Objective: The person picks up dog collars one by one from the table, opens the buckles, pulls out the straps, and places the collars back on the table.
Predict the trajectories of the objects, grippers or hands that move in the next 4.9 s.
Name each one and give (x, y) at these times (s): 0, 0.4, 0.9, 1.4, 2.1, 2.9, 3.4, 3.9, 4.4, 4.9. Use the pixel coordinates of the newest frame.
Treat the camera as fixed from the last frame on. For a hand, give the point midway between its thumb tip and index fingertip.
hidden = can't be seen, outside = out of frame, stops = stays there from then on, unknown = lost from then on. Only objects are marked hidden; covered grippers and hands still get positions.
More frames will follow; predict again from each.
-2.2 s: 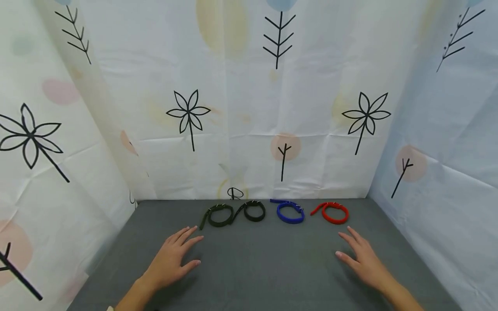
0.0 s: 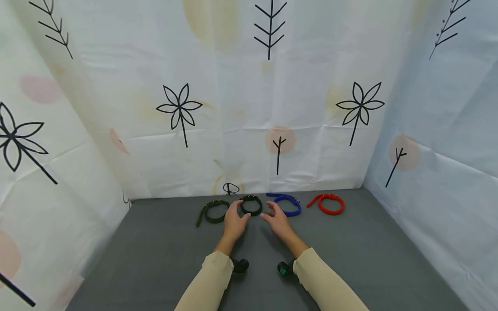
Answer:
black dog collar: (251, 206) (251, 206) (249, 206) (247, 212) (249, 228) (254, 247) (258, 250) stops
left hand: (245, 207) (245, 204) (241, 206) (238, 212) (238, 227) (246, 235) (253, 242) (258, 241) (261, 241) (258, 245)
right hand: (263, 209) (260, 204) (254, 203) (256, 208) (257, 223) (263, 236) (268, 242) (265, 242) (263, 243) (259, 243)

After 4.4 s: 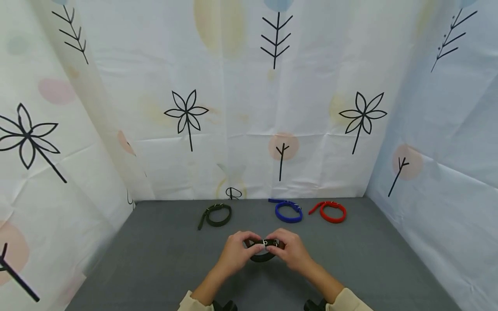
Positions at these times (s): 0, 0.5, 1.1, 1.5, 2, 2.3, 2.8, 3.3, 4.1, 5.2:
right hand: (264, 247) (261, 246) (263, 242) (265, 236) (267, 237) stops

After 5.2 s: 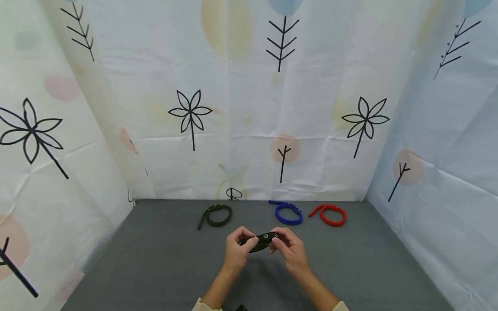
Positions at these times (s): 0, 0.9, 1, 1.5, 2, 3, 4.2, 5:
left hand: (255, 241) (256, 242) (256, 242) (257, 243) (253, 247) (256, 244) (262, 247) (265, 248)

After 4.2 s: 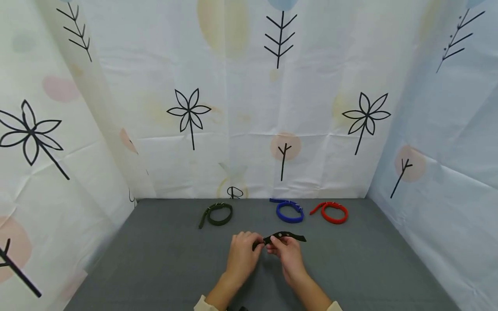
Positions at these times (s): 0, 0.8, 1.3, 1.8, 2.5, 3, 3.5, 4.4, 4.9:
black dog collar: (265, 241) (268, 240) (266, 241) (266, 245) (258, 246) (259, 248) (257, 246) stops
left hand: (262, 246) (265, 247) (262, 240) (261, 240) (255, 235) (254, 233) (251, 232) (251, 231) (247, 231)
right hand: (270, 238) (273, 235) (273, 232) (271, 232) (261, 242) (259, 245) (261, 249) (263, 249) (265, 253)

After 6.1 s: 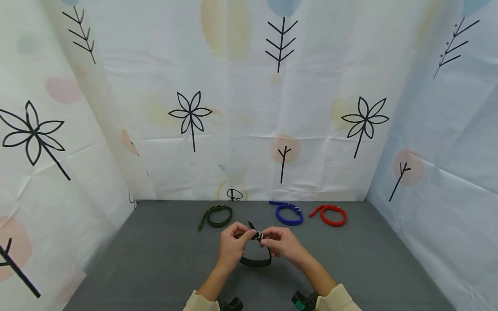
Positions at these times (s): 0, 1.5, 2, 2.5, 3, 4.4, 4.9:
black dog collar: (255, 249) (261, 252) (268, 260) (271, 265) (274, 261) (274, 236) (275, 235)
left hand: (251, 234) (254, 252) (248, 256) (232, 242) (221, 240) (217, 232) (217, 232)
right hand: (259, 241) (275, 248) (294, 233) (316, 228) (329, 240) stops

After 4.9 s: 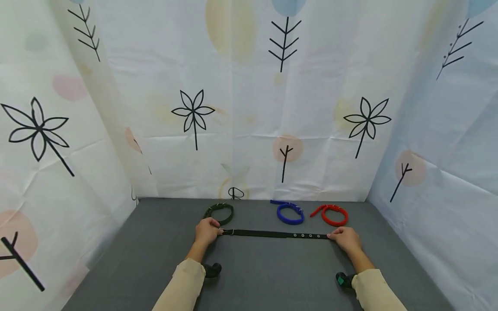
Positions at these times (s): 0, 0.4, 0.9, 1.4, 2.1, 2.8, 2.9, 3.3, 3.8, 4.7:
blue dog collar: (289, 213) (289, 213) (289, 213) (289, 213) (290, 216) (287, 219) (287, 219) (286, 220) (282, 227) (280, 237)
right hand: (331, 238) (333, 237) (325, 221) (307, 215) (304, 219) (301, 218) (300, 218) (299, 218) (297, 227) (295, 237)

